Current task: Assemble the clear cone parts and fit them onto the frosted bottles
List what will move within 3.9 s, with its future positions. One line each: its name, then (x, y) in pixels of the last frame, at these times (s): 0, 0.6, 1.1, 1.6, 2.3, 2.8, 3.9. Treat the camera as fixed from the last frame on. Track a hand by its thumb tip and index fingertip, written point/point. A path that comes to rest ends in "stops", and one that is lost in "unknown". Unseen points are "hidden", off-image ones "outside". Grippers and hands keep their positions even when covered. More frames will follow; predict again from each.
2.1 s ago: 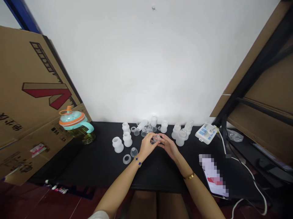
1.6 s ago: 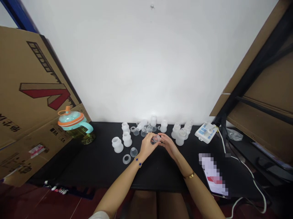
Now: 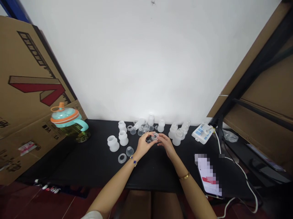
right hand: (157, 136)/(156, 135) (156, 139)/(157, 137) (155, 139)/(154, 139) stops

